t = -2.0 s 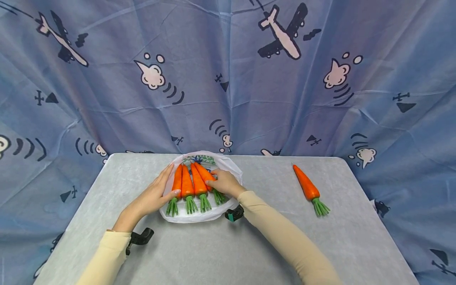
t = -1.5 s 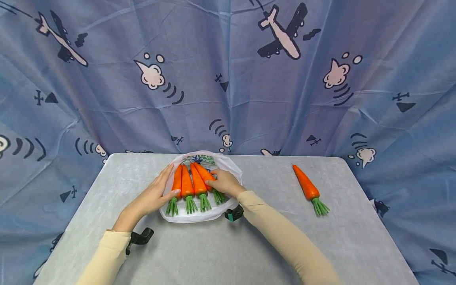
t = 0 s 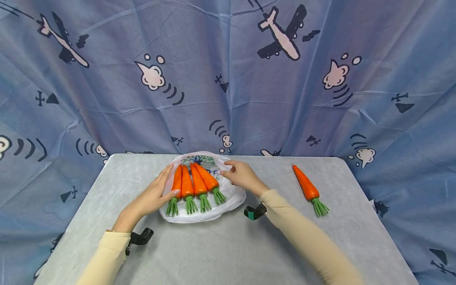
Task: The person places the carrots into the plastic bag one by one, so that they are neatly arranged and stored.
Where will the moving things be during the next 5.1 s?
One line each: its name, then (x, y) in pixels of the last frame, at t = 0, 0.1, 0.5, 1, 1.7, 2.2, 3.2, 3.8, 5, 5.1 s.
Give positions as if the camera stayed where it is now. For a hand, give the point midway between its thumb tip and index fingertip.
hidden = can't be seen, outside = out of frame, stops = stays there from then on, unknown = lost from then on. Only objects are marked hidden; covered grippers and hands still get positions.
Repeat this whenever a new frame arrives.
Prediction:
right hand: (230, 168) (232, 167) (243, 166) (257, 168) (275, 173) (286, 173) (304, 172) (315, 173) (313, 184) (313, 184)

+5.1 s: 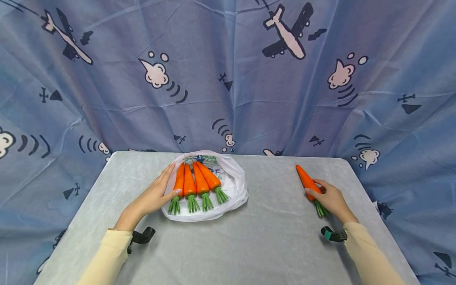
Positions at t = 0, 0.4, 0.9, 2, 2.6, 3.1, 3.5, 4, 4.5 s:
orange toy carrot with green leaves: (310, 187) (310, 186) (303, 183) (275, 175) (266, 177) (257, 180) (250, 179) (244, 178) (235, 176)
right hand: (316, 185) (316, 184) (310, 182) (283, 176) (270, 176) (260, 178) (254, 179) (247, 177) (239, 175)

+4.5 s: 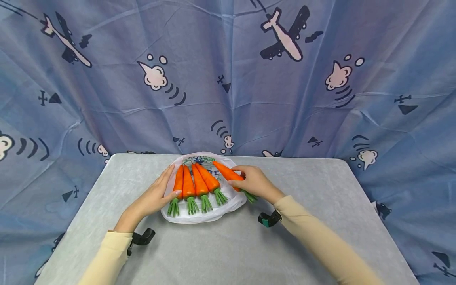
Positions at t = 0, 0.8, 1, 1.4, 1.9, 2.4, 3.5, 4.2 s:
orange toy carrot with green leaves: (233, 177) (221, 173) (219, 172) (216, 173) (219, 173) stops
right hand: (237, 176) (225, 170) (224, 168) (221, 169) (224, 171) (225, 172) (227, 175) (234, 176)

